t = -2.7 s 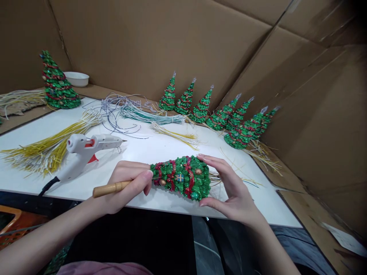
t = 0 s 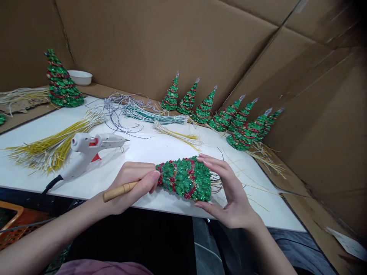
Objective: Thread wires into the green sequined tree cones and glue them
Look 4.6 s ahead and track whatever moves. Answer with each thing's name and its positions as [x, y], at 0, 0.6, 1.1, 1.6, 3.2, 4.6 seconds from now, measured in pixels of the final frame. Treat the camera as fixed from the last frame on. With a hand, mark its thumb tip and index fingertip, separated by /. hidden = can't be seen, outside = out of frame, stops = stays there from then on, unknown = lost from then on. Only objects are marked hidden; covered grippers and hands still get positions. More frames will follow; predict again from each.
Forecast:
wooden-handled awl: [126, 189] [121, 188] [149, 157] [149, 156] [138, 157] [134, 166]
left hand: [155, 172]/[148, 195] [155, 172]/[142, 197] [174, 151]/[159, 174] [171, 147]/[161, 170] [161, 144]/[154, 170] [168, 160]/[150, 189]
right hand: [197, 200]/[203, 164] [197, 195]/[202, 156] [197, 196]/[201, 158] [200, 169]/[194, 146] unknown

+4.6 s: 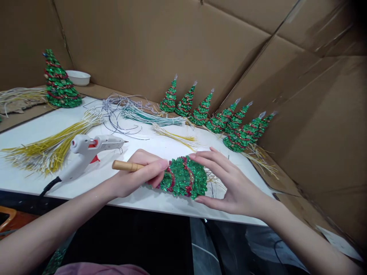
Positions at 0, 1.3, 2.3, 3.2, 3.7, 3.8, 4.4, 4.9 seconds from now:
green sequined tree cone with wires: [181, 176] [181, 175] [184, 184] [183, 183] [184, 185] [183, 183] [182, 180] [180, 180]
wooden-handled awl: [134, 167] [146, 199] [120, 183] [119, 180] [117, 183] [118, 182] [122, 183] [122, 185]
left hand: [167, 162]/[150, 190] [176, 187]/[156, 204] [156, 174]/[141, 201] [153, 170]/[138, 197] [154, 173]/[136, 202] [154, 173]/[136, 201] [156, 176]/[138, 201] [157, 177]/[137, 202]
right hand: [196, 199]/[189, 158] [199, 192]/[187, 158] [201, 205]/[209, 169] [203, 205]/[202, 165] [204, 206]/[203, 171] [203, 205]/[204, 172] [200, 202]/[205, 181] [196, 202]/[196, 159]

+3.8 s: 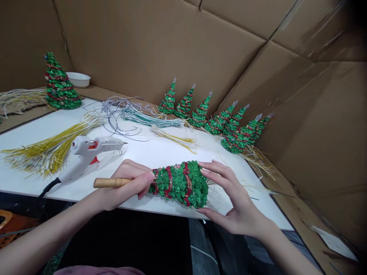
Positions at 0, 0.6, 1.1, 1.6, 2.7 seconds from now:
green sequined tree cone with wires: [182, 183] [180, 181] [179, 181] [180, 187] [158, 175]
wooden-handled awl: [118, 183] [122, 183] [122, 185] [124, 188] [95, 190]
left hand: [153, 174]/[136, 202] [155, 176]/[137, 202] [156, 178]/[137, 202] [156, 185]/[134, 207] [127, 186]/[110, 207]
right hand: [201, 205]/[202, 173] [199, 203]/[203, 182] [194, 202]/[194, 160] [197, 207]/[197, 177] [158, 197]/[156, 157]

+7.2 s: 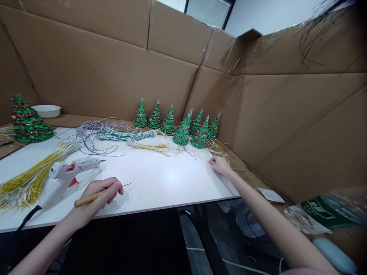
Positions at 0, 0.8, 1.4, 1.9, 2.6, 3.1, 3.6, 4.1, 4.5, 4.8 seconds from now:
wooden-handled awl: [99, 196] [99, 196] [98, 197] [98, 196] [97, 198] [120, 179] [141, 163] [110, 156] [103, 171] [113, 190]
single yellow wire: hidden [203, 160] [201, 159] [219, 148] [135, 168] [137, 169] [139, 170] stops
left hand: [119, 184]/[117, 198] [119, 184]/[117, 198] [119, 184]/[117, 199] [120, 184]/[117, 199] [118, 184]/[117, 198] [120, 153]/[150, 146] [138, 135]/[161, 136] [110, 133]/[131, 132] [121, 153]/[122, 156] [132, 178]/[129, 183]

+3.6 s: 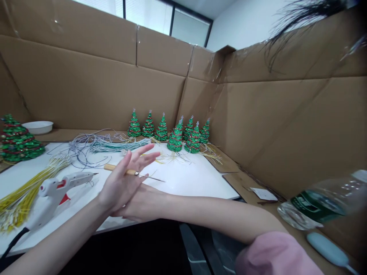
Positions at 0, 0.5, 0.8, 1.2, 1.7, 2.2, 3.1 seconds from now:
wooden-handled awl: [132, 173] [101, 168] [95, 184] [106, 203] [89, 220] [92, 212] [99, 210]
left hand: [127, 146]/[151, 145] [101, 147]/[122, 144] [113, 164]/[114, 167] [125, 189]/[122, 194] [105, 205]/[106, 207] [82, 213]/[104, 199] [87, 209]/[109, 193]

